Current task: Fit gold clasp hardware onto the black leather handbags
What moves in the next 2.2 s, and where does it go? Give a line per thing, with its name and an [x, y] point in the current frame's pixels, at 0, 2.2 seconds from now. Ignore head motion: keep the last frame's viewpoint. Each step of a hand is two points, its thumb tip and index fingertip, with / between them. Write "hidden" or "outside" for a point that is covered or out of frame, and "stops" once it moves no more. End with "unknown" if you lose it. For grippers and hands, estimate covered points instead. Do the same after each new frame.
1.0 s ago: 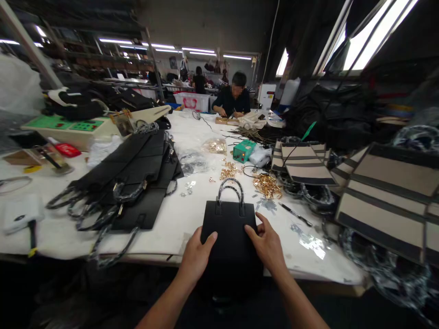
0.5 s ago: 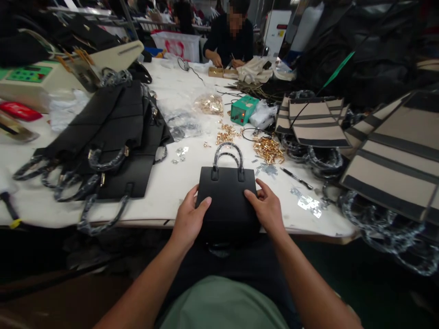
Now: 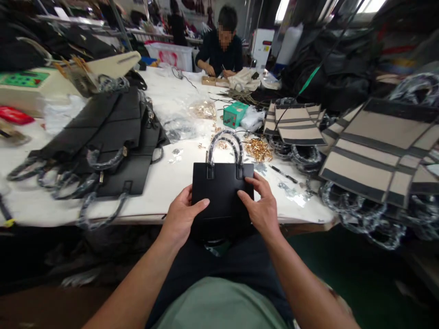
black leather handbag: [222, 196] [208, 215]
left hand: [210, 199]/[203, 183] [188, 201]/[190, 197]
right hand: [244, 191]/[248, 178] [253, 253]/[252, 232]

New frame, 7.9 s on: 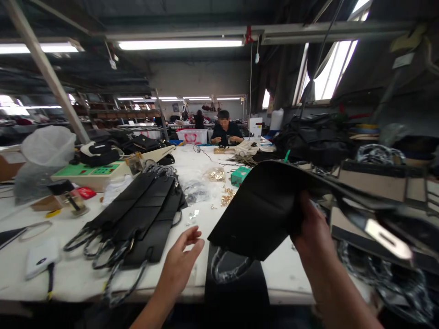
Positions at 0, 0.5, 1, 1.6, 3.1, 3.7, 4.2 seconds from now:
black leather handbag with gold-tipped straps: [271, 206] [246, 277] [247, 267] [238, 260] [238, 259] [238, 252] [233, 254]
small gold clasp piece: hidden hidden hidden hidden hidden [268, 212] [238, 219]
left hand: [202, 239]/[197, 229] [220, 259]/[212, 242] [222, 262]/[222, 249] [221, 251]/[221, 248] [223, 241]/[216, 226] [224, 236]/[221, 223] [236, 220]/[239, 220]
right hand: [299, 195]/[292, 190] [269, 252]/[269, 247] [265, 249]/[263, 245] [255, 277]/[252, 274] [267, 218]/[269, 213] [268, 211]/[268, 213] [242, 223]/[241, 218]

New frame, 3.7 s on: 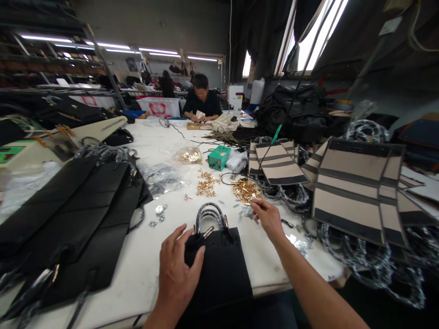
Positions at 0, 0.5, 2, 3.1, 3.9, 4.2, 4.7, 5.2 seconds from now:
black leather handbag with gold-tipped straps: [218, 272] [211, 286] [211, 286] [212, 281] [204, 286] [199, 293] [191, 305] [191, 310]
small gold clasp piece: [252, 203] [216, 226] hidden [219, 248] [217, 251] [207, 258] [196, 264] [198, 264]
left hand: [199, 246]/[193, 231] [214, 230]/[218, 224] [201, 252]/[206, 262] [196, 253]/[185, 232] [183, 251]/[180, 242] [181, 259]/[188, 252] [181, 269]/[187, 257] [184, 272]/[188, 258]
right hand: [252, 203]/[251, 204] [222, 233]/[221, 223] [210, 266]/[211, 250] [221, 250]/[221, 250] [220, 254]/[220, 252] [209, 260]/[210, 262] [195, 270]/[200, 278] [198, 271]/[202, 281]

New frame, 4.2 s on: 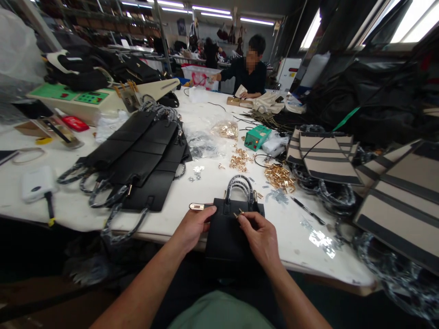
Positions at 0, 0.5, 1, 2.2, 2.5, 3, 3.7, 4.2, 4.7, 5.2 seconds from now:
black leather handbag with gold-tipped straps: [230, 236] [224, 241] [225, 244] [229, 246] [229, 246] [233, 246] [236, 234] [245, 236] [240, 240] [246, 235]
small gold clasp piece: [238, 215] [229, 216] [232, 216] [230, 218] [230, 219] [228, 215] [217, 210] hidden hidden hidden
small gold clasp piece: hidden hidden hidden hidden hidden hidden hidden [268, 189] [258, 217] [259, 213]
left hand: [218, 207]/[221, 205] [219, 214]/[221, 208] [222, 216]/[223, 209] [226, 220]/[227, 212] [224, 221]/[224, 212] [226, 221]/[226, 210] [217, 210]/[217, 207] [229, 215]/[230, 196] [253, 207]/[253, 208] [277, 204]/[275, 200]
right hand: [241, 217]/[239, 220] [230, 219]/[231, 227] [233, 220]/[233, 229] [231, 222]/[234, 230] [232, 223]/[234, 232] [232, 219]/[231, 227] [263, 196]/[263, 193] [270, 192]/[270, 197] [259, 221]/[258, 221] [262, 216]/[259, 216]

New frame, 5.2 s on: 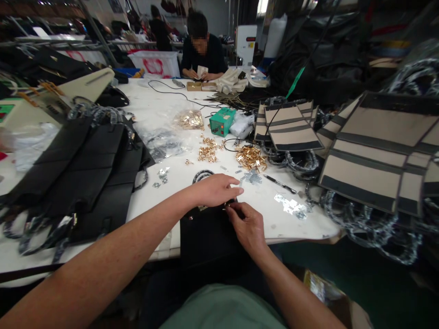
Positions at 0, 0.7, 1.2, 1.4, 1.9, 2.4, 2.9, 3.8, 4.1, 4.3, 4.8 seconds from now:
black leather handbag with gold-tipped straps: [211, 236] [205, 248] [224, 251] [216, 240] [218, 236] [214, 236] [213, 244] stops
small gold clasp piece: [227, 206] [234, 203] [239, 201] [241, 201] [240, 201] [237, 203] [235, 205] [235, 205] hidden hidden hidden
left hand: [240, 193]/[241, 187] [242, 197]/[242, 184] [240, 212]/[233, 198] [228, 206]/[224, 190] [229, 206]/[225, 190] [224, 208]/[217, 197] [225, 209]/[220, 199] [227, 210]/[223, 202] [229, 212]/[224, 203] [228, 211]/[224, 203] [228, 210]/[227, 209]
right hand: [230, 208]/[228, 209] [228, 219]/[227, 218] unknown

